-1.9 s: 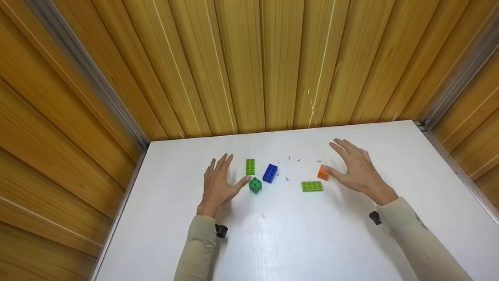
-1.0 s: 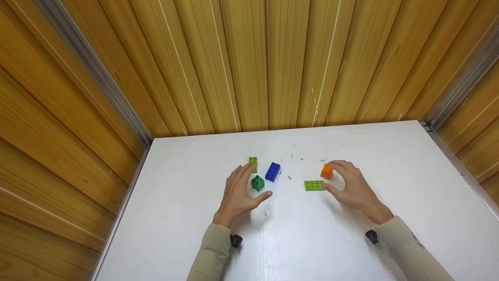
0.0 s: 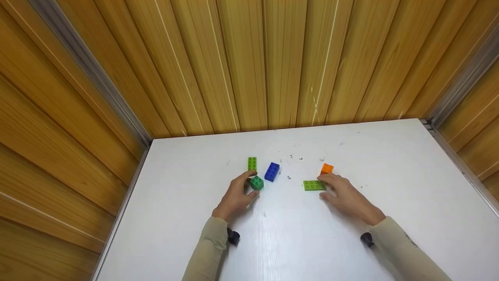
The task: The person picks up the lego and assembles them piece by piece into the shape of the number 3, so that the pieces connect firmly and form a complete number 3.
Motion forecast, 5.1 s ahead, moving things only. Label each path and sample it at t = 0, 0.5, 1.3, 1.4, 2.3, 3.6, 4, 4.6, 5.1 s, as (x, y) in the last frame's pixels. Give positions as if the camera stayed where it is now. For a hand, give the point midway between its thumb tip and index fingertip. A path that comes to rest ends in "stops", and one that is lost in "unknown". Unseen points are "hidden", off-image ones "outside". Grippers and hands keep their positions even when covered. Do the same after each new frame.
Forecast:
dark green square lego brick: (257, 183) (257, 185) (261, 187) (262, 187) (273, 189) (292, 187) (296, 188) (303, 189) (308, 191)
lime green flat lego plate: (314, 185) (313, 186) (309, 191) (309, 192) (305, 196) (305, 197) (305, 197) (306, 198) (302, 195)
left hand: (262, 184) (263, 186) (267, 190) (268, 190) (279, 192) (299, 191) (303, 192) (310, 193) (316, 195)
right hand: (323, 189) (323, 189) (320, 193) (321, 193) (316, 199) stops

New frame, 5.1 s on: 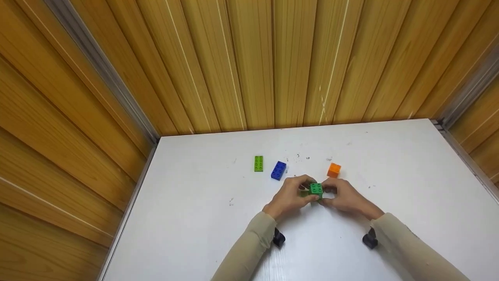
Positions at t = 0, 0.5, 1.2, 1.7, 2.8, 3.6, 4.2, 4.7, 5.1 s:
left hand: (323, 194) (325, 194) (324, 195) (324, 195) (324, 196) (317, 190) (297, 176) (286, 172) (287, 171)

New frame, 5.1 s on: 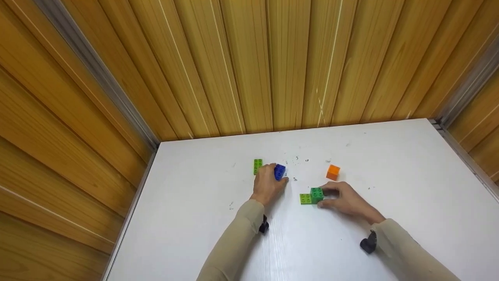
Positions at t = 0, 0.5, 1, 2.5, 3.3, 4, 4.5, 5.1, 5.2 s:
blue rectangular lego brick: (279, 172) (280, 171) (282, 172) (285, 178) (293, 179) (302, 182) (308, 184) (312, 188) (312, 188)
left hand: (286, 174) (287, 173) (286, 174) (296, 181) (304, 182) (314, 186) (321, 189) (324, 192) (324, 192)

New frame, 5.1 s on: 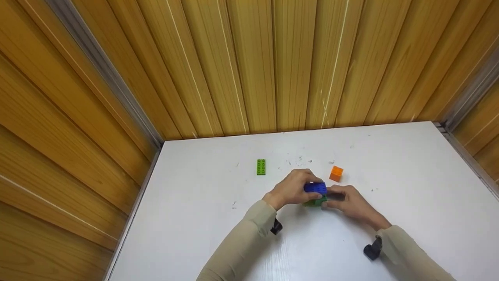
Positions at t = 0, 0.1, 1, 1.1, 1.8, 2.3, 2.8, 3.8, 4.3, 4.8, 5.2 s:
left hand: (327, 192) (327, 193) (327, 195) (328, 195) (328, 196) (329, 197) (328, 197) (324, 195) (319, 197) (314, 196) (312, 196)

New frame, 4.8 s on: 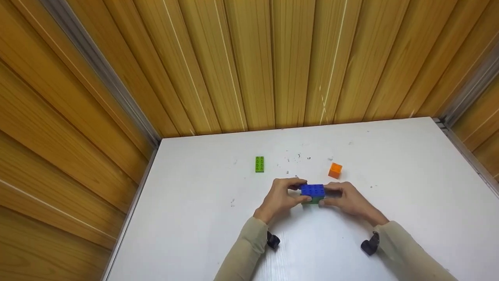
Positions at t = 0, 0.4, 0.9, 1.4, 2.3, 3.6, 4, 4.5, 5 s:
right hand: (323, 198) (323, 197) (322, 198) (326, 197) (341, 183) (339, 170) stops

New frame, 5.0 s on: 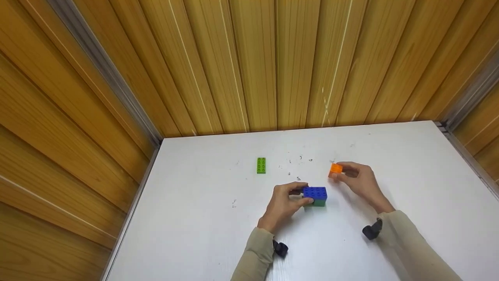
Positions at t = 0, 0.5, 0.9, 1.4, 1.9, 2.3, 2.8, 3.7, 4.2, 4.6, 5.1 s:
orange square lego brick: (335, 170) (333, 169) (330, 171) (327, 174) (326, 179) (324, 184) stops
right hand: (339, 171) (337, 170) (333, 173) (329, 176) (328, 181) (326, 185) (324, 188) stops

